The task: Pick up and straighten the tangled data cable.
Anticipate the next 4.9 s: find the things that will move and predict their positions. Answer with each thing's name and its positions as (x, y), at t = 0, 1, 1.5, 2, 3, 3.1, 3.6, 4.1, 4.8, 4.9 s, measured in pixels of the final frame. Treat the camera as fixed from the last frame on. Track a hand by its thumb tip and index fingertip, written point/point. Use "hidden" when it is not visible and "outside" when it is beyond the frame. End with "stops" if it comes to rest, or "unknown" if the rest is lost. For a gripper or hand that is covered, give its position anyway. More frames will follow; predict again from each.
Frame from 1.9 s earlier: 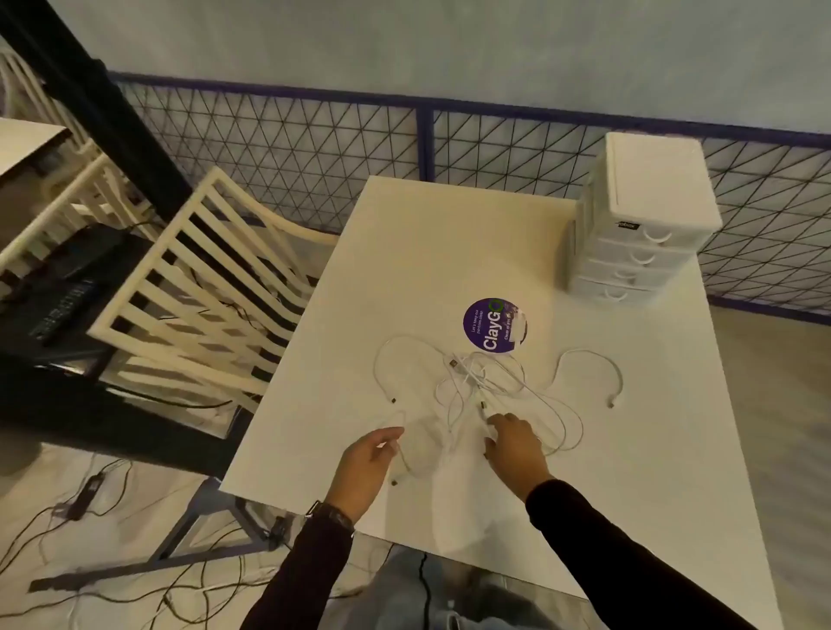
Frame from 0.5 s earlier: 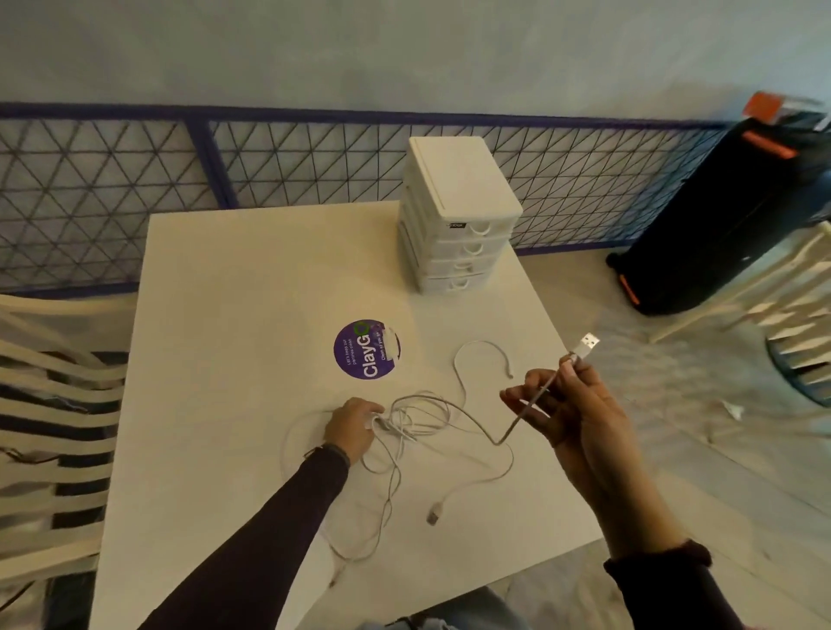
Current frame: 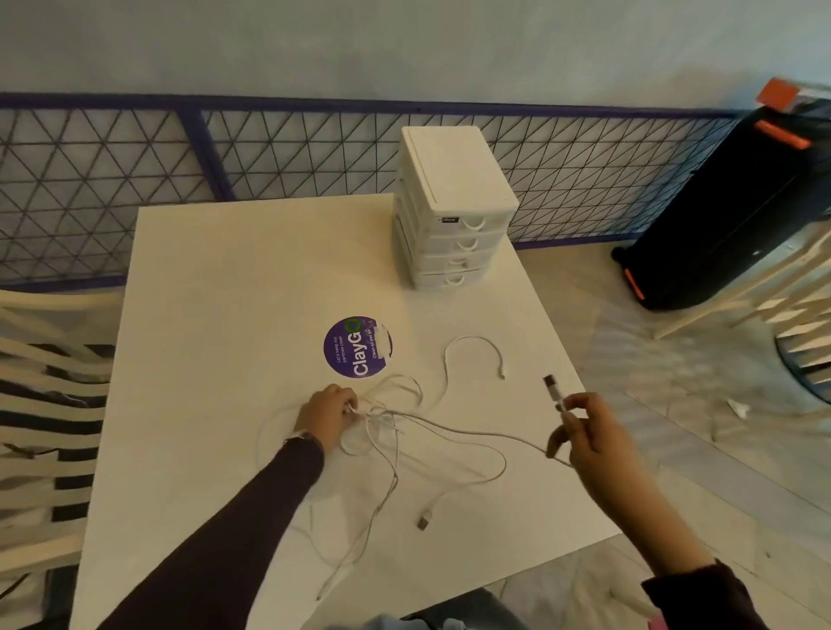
bunch of white data cables: (390, 422) (361, 385) (321, 364) (357, 402) (363, 422) (355, 418) (349, 422) (331, 417) (364, 423) (366, 425)
left hand: (355, 413)/(354, 410) (310, 326)/(306, 303) (245, 276)/(240, 255) (350, 352)/(346, 317) (284, 352)/(291, 320) (251, 350)/(247, 312) (264, 389)/(265, 355) (207, 366)/(224, 344) (144, 344)/(170, 321) (219, 353)/(239, 332)
right hand: (566, 412)/(557, 409) (484, 362)/(488, 351) (461, 359)/(453, 357) (386, 369)/(373, 368) (443, 387)/(434, 368) (462, 404)/(451, 394) (390, 437)/(383, 414) (447, 397)/(444, 411) (512, 380)/(512, 396) (493, 379)/(492, 396)

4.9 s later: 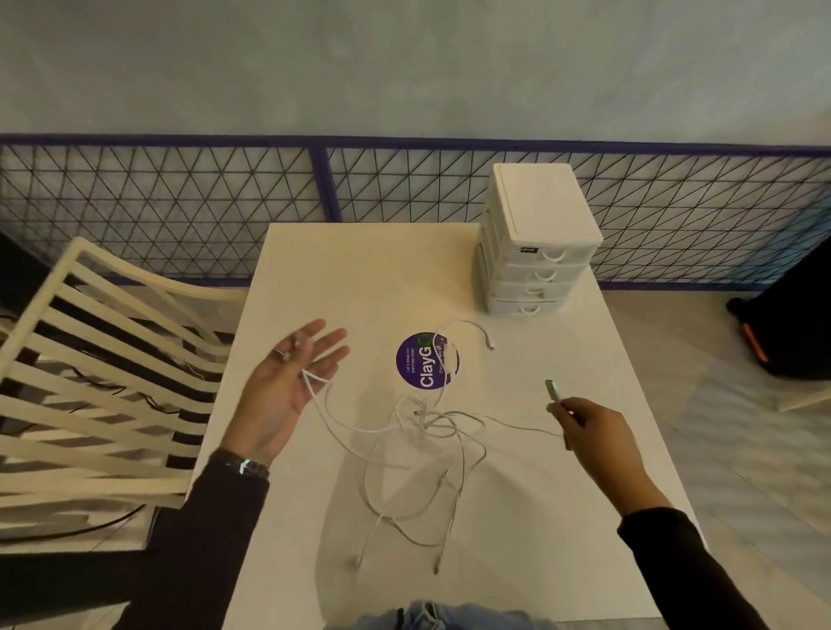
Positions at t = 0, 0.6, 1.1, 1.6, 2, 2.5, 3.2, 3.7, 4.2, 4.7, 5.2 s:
bunch of white data cables: (422, 423) (438, 484) (439, 436) (409, 418) (394, 417) (405, 422) (411, 378) (429, 397) (451, 433) (448, 460) (464, 485)
left hand: (314, 336)/(330, 324) (432, 388)/(448, 374) (440, 335)/(452, 324) (328, 307)/(329, 299) (302, 326)/(302, 318) (300, 332)/(301, 320) (358, 296)/(364, 285) (425, 320)/(440, 283) (455, 330)/(462, 317) (441, 309)/(450, 292) (380, 254)/(387, 238)
right hand: (552, 407)/(549, 423) (435, 414)/(423, 423) (421, 378)/(421, 378) (434, 452)/(446, 436) (372, 560)/(347, 556) (442, 508)/(440, 502) (512, 353)/(491, 351) (432, 341)/(424, 347) (446, 352)/(420, 356) (439, 372)/(406, 411) (434, 353)/(420, 401)

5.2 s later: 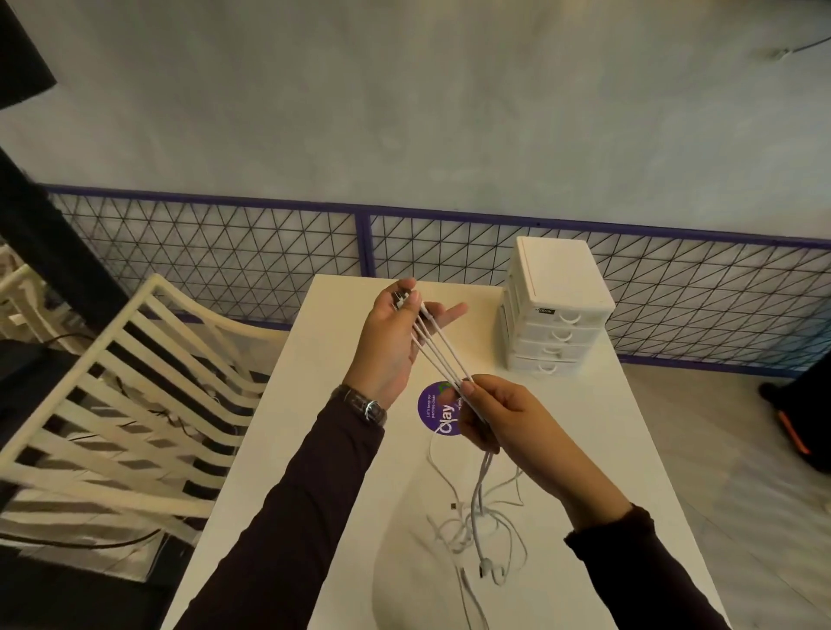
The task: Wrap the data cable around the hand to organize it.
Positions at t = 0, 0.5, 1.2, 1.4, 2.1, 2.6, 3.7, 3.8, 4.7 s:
bunch of white data cables: (478, 494) (486, 474) (492, 470) (509, 469) (512, 456) (528, 452) (510, 433) (501, 436) (458, 375)
left hand: (421, 296)/(428, 284) (419, 357)/(469, 380) (437, 283)/(460, 312) (393, 264)/(416, 281) (373, 243)/(392, 264) (378, 243)/(393, 263) (420, 315)/(451, 336) (458, 333)/(490, 352) (410, 294)/(433, 314)
right hand: (459, 378)/(446, 412) (472, 371)/(463, 397) (461, 354)/(455, 389) (470, 371)/(455, 398) (490, 384)/(469, 398) (500, 375)/(489, 402) (507, 359)/(485, 363) (493, 361)/(472, 370) (511, 436)/(514, 455)

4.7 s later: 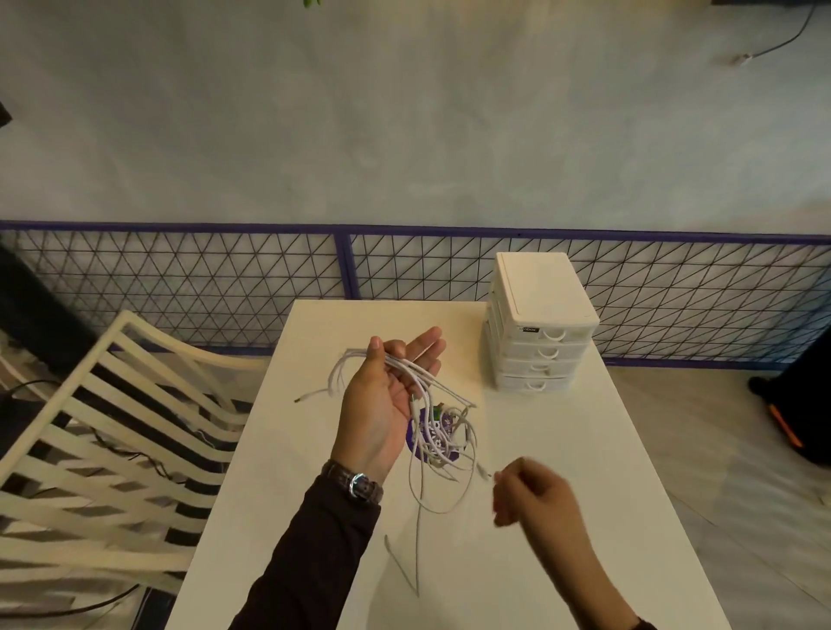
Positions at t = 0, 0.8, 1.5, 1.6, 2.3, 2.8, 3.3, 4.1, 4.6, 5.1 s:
bunch of white data cables: (435, 422) (428, 402) (437, 400) (436, 400) (450, 401) (454, 405) (433, 413) (432, 420) (427, 414) (421, 383)
left hand: (380, 335)/(404, 357) (331, 323)/(351, 342) (372, 336)/(392, 355) (373, 340)/(392, 359) (349, 337)/(363, 358) (316, 323)/(330, 342) (287, 308)/(299, 327) (419, 332)/(467, 340) (389, 316)/(417, 338) (348, 291)/(359, 302)
right hand: (498, 478)/(502, 501) (551, 430)/(540, 437) (451, 435)/(480, 445) (445, 435)/(474, 447) (501, 398)/(485, 388) (546, 430)/(548, 413) (585, 485)/(574, 464) (420, 356)/(413, 364) (407, 377)/(403, 422) (439, 409)/(451, 448)

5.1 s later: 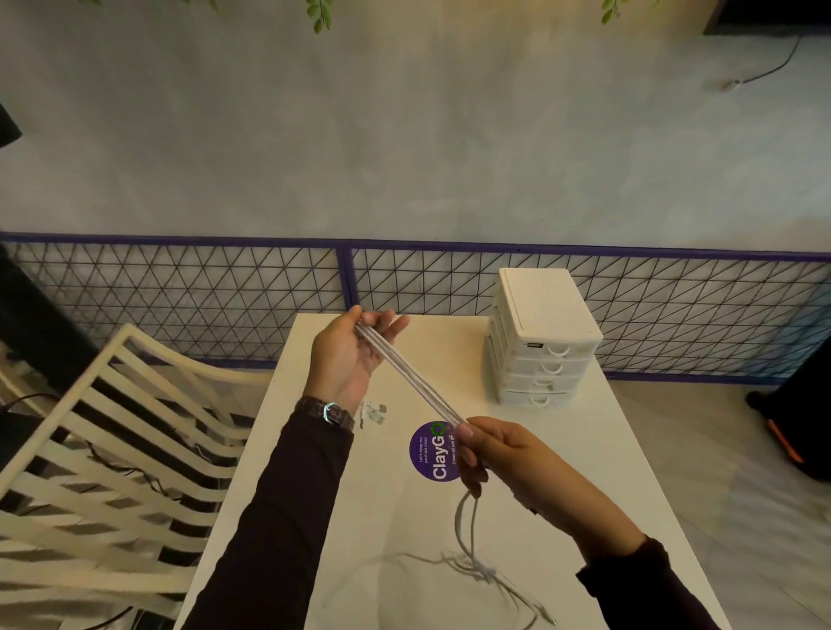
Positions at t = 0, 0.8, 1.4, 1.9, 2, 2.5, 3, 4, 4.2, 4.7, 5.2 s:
bunch of white data cables: (435, 400) (449, 396) (457, 398) (489, 431) (481, 421) (458, 396) (432, 388) (414, 386) (434, 369) (431, 387) (416, 387)
left hand: (361, 307)/(372, 319) (344, 348)/(363, 355) (472, 383)/(503, 386) (471, 373)/(513, 394) (451, 352)/(483, 377) (360, 301)/(377, 319) (320, 305)/(334, 318) (297, 305)/(303, 313) (307, 314)/(312, 322) (308, 329)/(314, 337) (359, 311)/(373, 324)
right hand: (453, 426)/(467, 466) (491, 417)/(500, 446) (464, 404)/(470, 438) (491, 404)/(462, 434) (485, 423)/(468, 451) (520, 459)/(481, 430) (561, 464)/(555, 454) (546, 472)/(554, 482) (599, 431)/(596, 443) (618, 422)/(571, 420) (525, 448)/(528, 429)

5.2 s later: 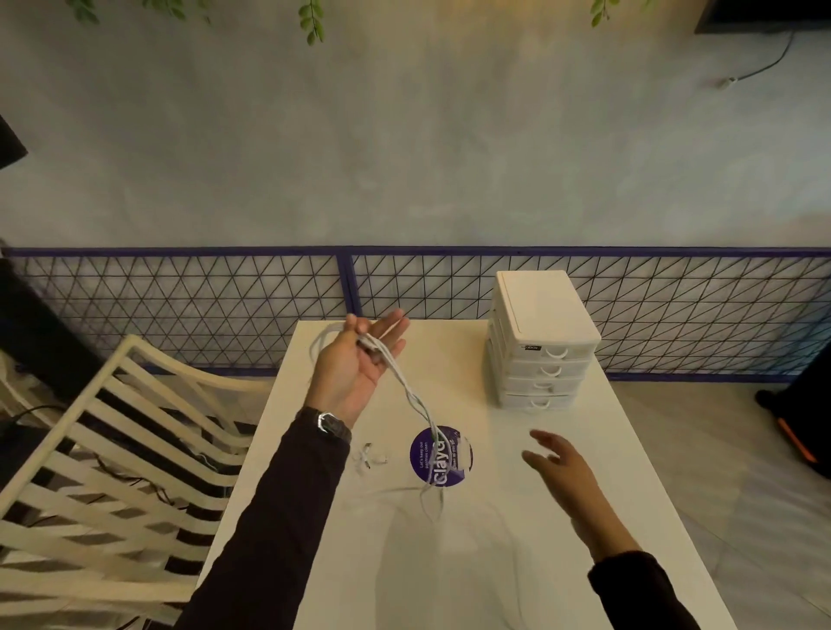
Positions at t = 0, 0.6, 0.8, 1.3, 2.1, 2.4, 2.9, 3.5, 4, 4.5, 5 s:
bunch of white data cables: (409, 392) (436, 383) (439, 364) (422, 355) (399, 353) (393, 357) (434, 434) (468, 446) (460, 485) (444, 489) (480, 462)
left hand: (351, 317)/(365, 331) (414, 314)/(459, 332) (416, 310)/(431, 346) (356, 280)/(375, 306) (278, 271)/(289, 285) (298, 285)/(309, 299) (437, 374)/(440, 407) (476, 486)/(470, 495) (438, 559)/(437, 559) (402, 563)/(393, 561) (403, 380)/(425, 368)
right hand: (522, 452)/(525, 432) (426, 366)/(422, 367) (433, 373)/(426, 386) (490, 427)/(481, 434) (545, 456)/(550, 453) (548, 494)/(542, 458) (470, 373)/(436, 419) (455, 394)/(449, 421) (492, 329)/(486, 358) (516, 300)/(507, 325) (460, 366)/(467, 395)

